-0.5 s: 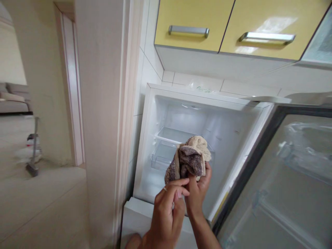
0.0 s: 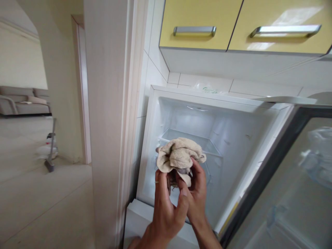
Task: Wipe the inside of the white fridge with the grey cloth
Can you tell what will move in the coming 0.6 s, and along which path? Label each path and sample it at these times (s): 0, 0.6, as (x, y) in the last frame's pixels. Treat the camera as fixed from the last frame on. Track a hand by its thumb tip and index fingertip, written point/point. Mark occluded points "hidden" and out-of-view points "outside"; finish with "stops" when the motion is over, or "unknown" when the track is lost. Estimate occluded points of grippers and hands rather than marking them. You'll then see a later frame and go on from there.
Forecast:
grey and beige cloth: (180, 158) (171, 155)
left hand: (181, 188)/(172, 167) (183, 165)/(171, 157)
right hand: (180, 176)/(189, 160) (178, 179)/(174, 164)

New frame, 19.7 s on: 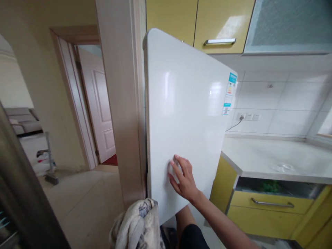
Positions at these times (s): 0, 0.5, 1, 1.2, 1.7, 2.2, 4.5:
grey and beige cloth: hidden hidden hidden (153, 189) (163, 176) (184, 163) (246, 163)
white upper fridge door: (187, 121) (184, 127) (186, 128) stops
right hand: (173, 175)/(172, 162) (168, 155)/(161, 147) (169, 151)/(161, 144) (166, 151)/(160, 142) (182, 178)/(177, 164) (182, 181)/(183, 160) (173, 210)/(177, 196)

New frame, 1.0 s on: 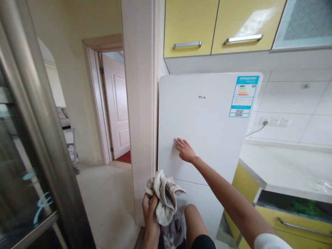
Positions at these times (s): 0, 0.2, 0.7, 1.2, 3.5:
grey and beige cloth: hidden (166, 190) (176, 177) (199, 166) (271, 174)
right hand: (181, 153)/(173, 145) (179, 153)/(173, 143) (197, 182)/(192, 167) (197, 185)/(198, 163) (183, 214)/(187, 200)

